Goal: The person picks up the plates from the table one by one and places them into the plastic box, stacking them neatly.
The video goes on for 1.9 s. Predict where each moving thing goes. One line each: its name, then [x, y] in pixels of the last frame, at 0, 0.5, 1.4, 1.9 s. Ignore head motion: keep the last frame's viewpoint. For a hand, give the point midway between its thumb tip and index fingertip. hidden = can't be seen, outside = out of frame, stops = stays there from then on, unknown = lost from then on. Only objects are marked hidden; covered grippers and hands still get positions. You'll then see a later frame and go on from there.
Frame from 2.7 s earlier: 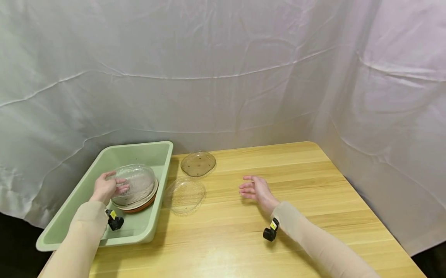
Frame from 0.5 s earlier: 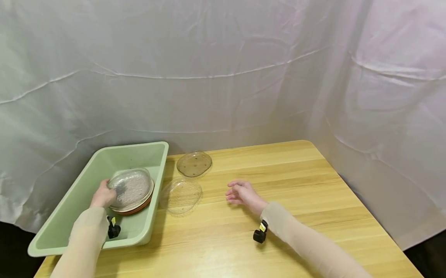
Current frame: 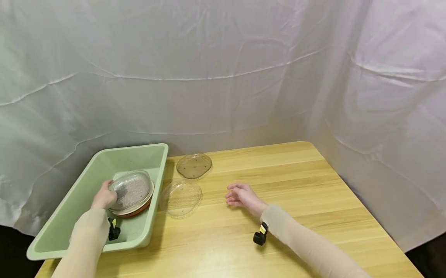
left hand: [112, 186] [111, 180] [140, 155] [165, 159]
right hand: [230, 191] [230, 191] [229, 185] [219, 180]

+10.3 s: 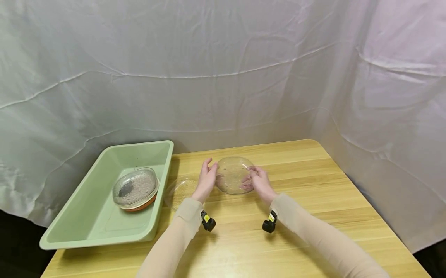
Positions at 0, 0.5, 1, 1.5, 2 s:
smoky brown glass plate: [235, 175] [233, 177] [231, 179] [230, 178] [223, 168]

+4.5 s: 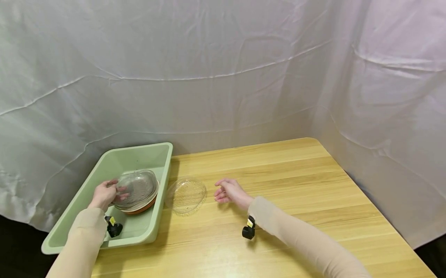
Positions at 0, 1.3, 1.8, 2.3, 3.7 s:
right hand: [218, 185] [215, 186] [214, 188] [215, 188] [195, 199]

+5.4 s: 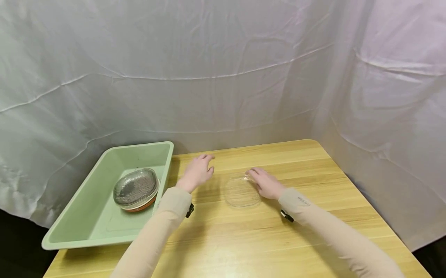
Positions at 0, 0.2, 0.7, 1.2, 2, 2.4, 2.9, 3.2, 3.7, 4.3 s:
clear glass plate: [242, 191] [244, 191] [244, 191] [244, 191] [248, 195] [248, 194] [244, 194] [241, 186] [237, 176] [231, 174]
left hand: [216, 161] [216, 165] [218, 173] [218, 175] [219, 176] [219, 175] [220, 173] [218, 170] [214, 164] [214, 162]
right hand: [252, 178] [256, 174] [256, 177] [256, 184] [258, 180] [255, 179] [253, 179] [253, 174] [252, 168] [247, 166]

